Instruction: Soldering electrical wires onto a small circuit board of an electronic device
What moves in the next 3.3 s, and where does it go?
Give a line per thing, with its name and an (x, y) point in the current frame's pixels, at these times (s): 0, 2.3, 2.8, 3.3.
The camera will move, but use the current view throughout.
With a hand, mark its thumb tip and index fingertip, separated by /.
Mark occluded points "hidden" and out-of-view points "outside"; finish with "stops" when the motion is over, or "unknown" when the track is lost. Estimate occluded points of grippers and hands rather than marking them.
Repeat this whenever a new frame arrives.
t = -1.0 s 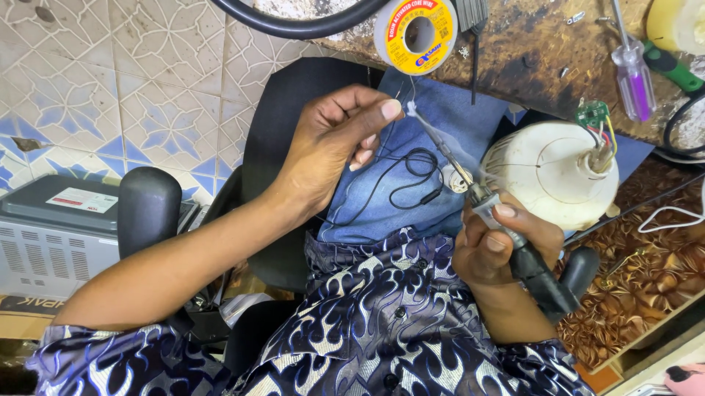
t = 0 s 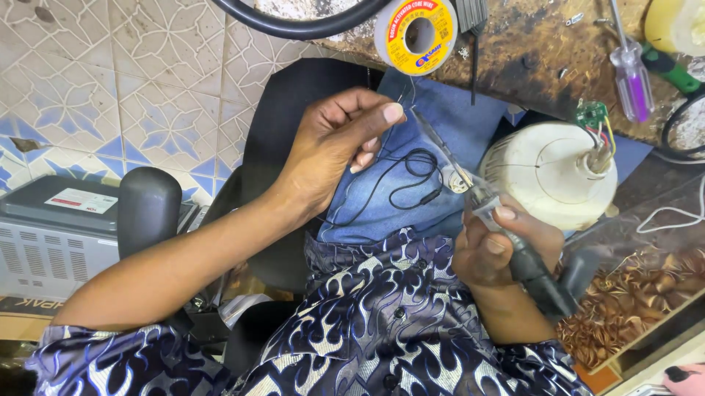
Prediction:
tiny component with thin wire leads: (401, 103) (414, 149) (427, 169) (451, 204)
left hand: (396, 113)/(394, 118) (406, 163)/(408, 163) (421, 179)/(419, 178) (443, 205)/(440, 202)

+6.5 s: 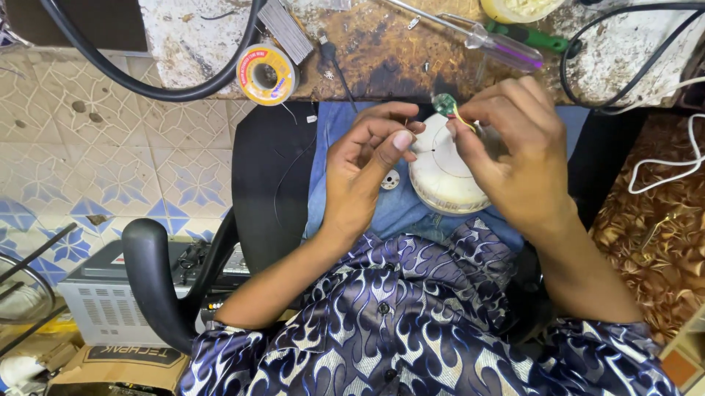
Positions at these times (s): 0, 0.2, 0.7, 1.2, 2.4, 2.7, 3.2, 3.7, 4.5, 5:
small green circuit board with wires: (444, 105) (452, 128) (444, 152) (439, 150) (444, 153) (443, 153) (441, 155) stops
white LED bulb housing: (446, 167) (454, 170) (452, 180) (451, 177) (465, 163) (446, 141) (447, 140) (460, 162) stops
tiny component with thin wire leads: (409, 129) (423, 153) (420, 165) (415, 165) (422, 171) (426, 174) stops
left hand: (405, 139)/(410, 150) (418, 159)/(420, 170) (421, 172)/(417, 180) (415, 171)/(409, 178) (419, 176)/(413, 184) (423, 180)/(417, 184) (421, 179)/(421, 181) (417, 173)/(418, 179) (423, 177)/(422, 180) (424, 175)/(423, 176)
right hand: (446, 121)/(463, 117) (459, 134)/(465, 130) (449, 148)/(459, 152) (441, 146)/(454, 145) (460, 145)/(452, 133) (433, 155)/(421, 153) (434, 158)/(437, 161) (463, 129)/(451, 145) (465, 127)/(453, 139) (470, 124)/(453, 139)

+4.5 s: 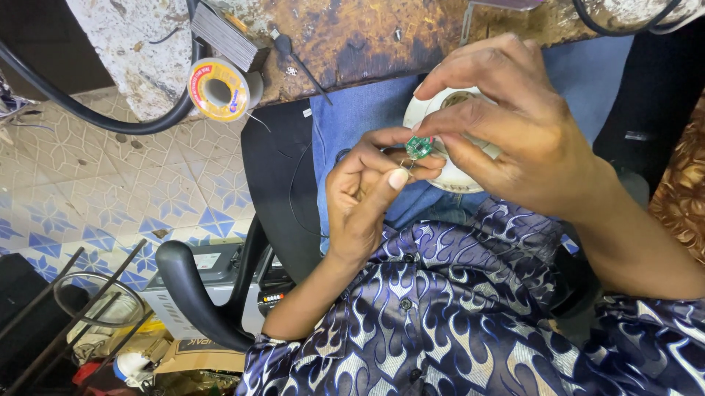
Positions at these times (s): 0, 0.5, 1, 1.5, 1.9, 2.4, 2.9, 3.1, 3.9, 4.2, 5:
small green circuit board with wires: (419, 147) (419, 148) (420, 147) (408, 133) (427, 71) stops
white LED bulb housing: (452, 141) (453, 140) (453, 141) (458, 140) (469, 131) stops
tiny component with thin wire leads: (405, 165) (407, 162) (408, 161) (394, 148) (371, 121) (377, 77) (369, 74) (369, 75) (373, 69) (372, 70) (365, 72)
small thin metal blade: (467, 23) (467, 23) (467, 23) (467, 23) (467, 23) (467, 23) (500, 39) (514, 45) (389, 27) (378, 60) (375, 66)
left hand: (401, 174)/(402, 176) (403, 170)/(405, 170) (404, 170)/(404, 169) (391, 155)/(394, 157) (367, 129)/(373, 130) (372, 92)/(382, 89) (365, 86)/(377, 88) (365, 89)/(376, 95) (373, 82)/(379, 88) (371, 82)/(378, 90) (365, 83)/(373, 90)
right hand: (436, 110)/(422, 128) (441, 105)/(422, 128) (437, 109)/(423, 129) (433, 114)/(435, 97) (492, 44)/(492, 21) (493, 52)/(475, 43) (513, 55)/(510, 58) (518, 49)/(517, 57) (422, 50)/(411, 18) (407, 55)/(407, 54) (439, 41)/(394, 63)

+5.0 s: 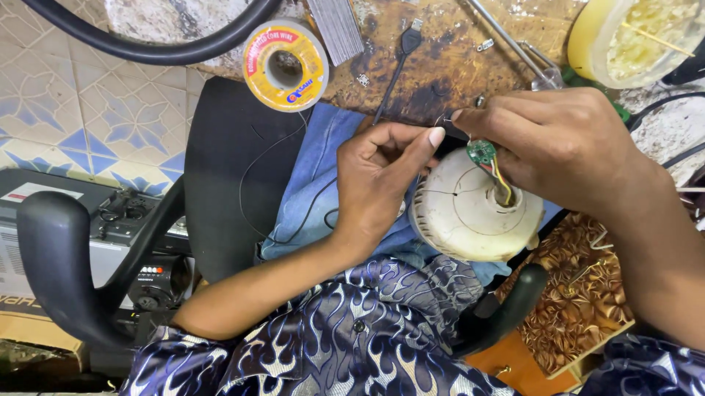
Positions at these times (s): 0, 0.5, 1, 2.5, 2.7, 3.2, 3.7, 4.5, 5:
small green circuit board with wires: (481, 152) (481, 152) (481, 152) (488, 172) (485, 175) (480, 191) (486, 205) (482, 222) (478, 220)
white LED bulb housing: (477, 206) (477, 206) (477, 206) (478, 216) (479, 217) (488, 215) (495, 202) (487, 191) (493, 190)
tiny component with thin wire leads: (441, 122) (441, 124) (442, 125) (478, 196) (475, 200) (467, 198) (474, 211) (465, 237) (467, 243)
small thin metal blade: (447, 119) (447, 121) (445, 120) (507, 131) stops
left hand: (438, 134)/(438, 142) (437, 135)/(437, 144) (436, 138)/(431, 145) (474, 206)/(472, 204) (471, 211)/(466, 207) (463, 207)/(454, 202) (471, 222)/(465, 219) (465, 244)/(456, 236) (464, 250)/(465, 241)
right hand: (514, 127)/(467, 125) (490, 126)/(468, 130) (493, 134)/(465, 125) (513, 194)/(519, 178) (521, 189)/(520, 177) (517, 197)/(527, 181) (518, 211)/(533, 204) (521, 206)/(524, 202) (483, 238)/(495, 231)

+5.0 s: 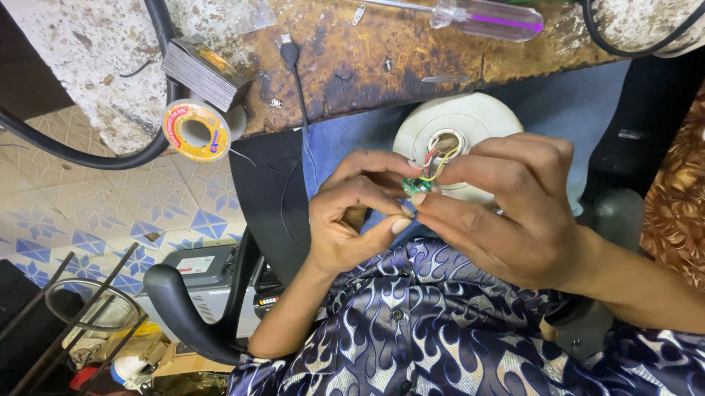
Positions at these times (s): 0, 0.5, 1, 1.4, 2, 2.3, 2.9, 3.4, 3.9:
small green circuit board with wires: (416, 186) (413, 185) (408, 185) (408, 186) (405, 179) stops
tiny component with thin wire leads: (408, 213) (403, 212) (391, 197) (389, 195) (380, 192) stops
left hand: (405, 221)/(406, 212) (398, 218)/(397, 211) (387, 203)/(387, 205) (388, 199)/(385, 202) (379, 202)/(377, 207) (384, 197)/(376, 201) (386, 198)/(385, 196) (382, 200)/(383, 197) (388, 198)/(385, 198)
right hand: (415, 204)/(418, 195) (413, 201)/(416, 203) (421, 191)/(423, 192) (426, 195)/(425, 185) (417, 191)/(420, 181) (421, 184)/(421, 181) (425, 188)/(423, 187) stops

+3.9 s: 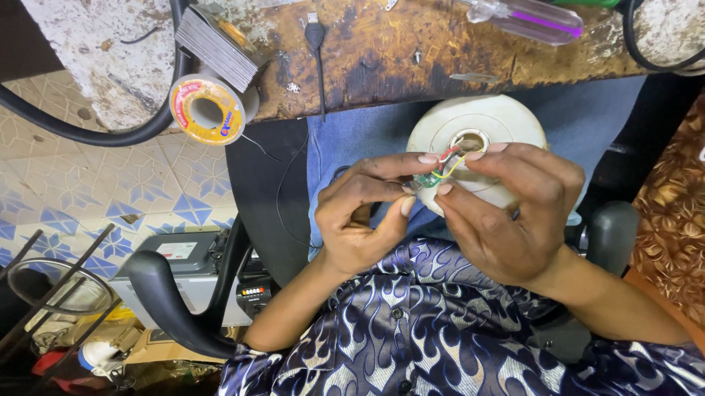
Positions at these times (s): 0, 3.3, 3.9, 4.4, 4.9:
soldering iron: hidden outside (660, 294) (623, 290) (609, 286)
small green circuit board with wires: (427, 179) (442, 204) (434, 201) stops
white LED bulb housing: (475, 148) (487, 168) stops
tiny component with thin wire leads: (410, 190) (426, 216) (419, 213) stops
left hand: (415, 198)/(410, 198) (430, 223)/(424, 224) (420, 219)/(417, 223) (415, 222)/(417, 222) (414, 216)/(416, 220)
right hand: (447, 193)/(448, 187) outside outside (664, 341)/(666, 320) (644, 334)/(640, 314)

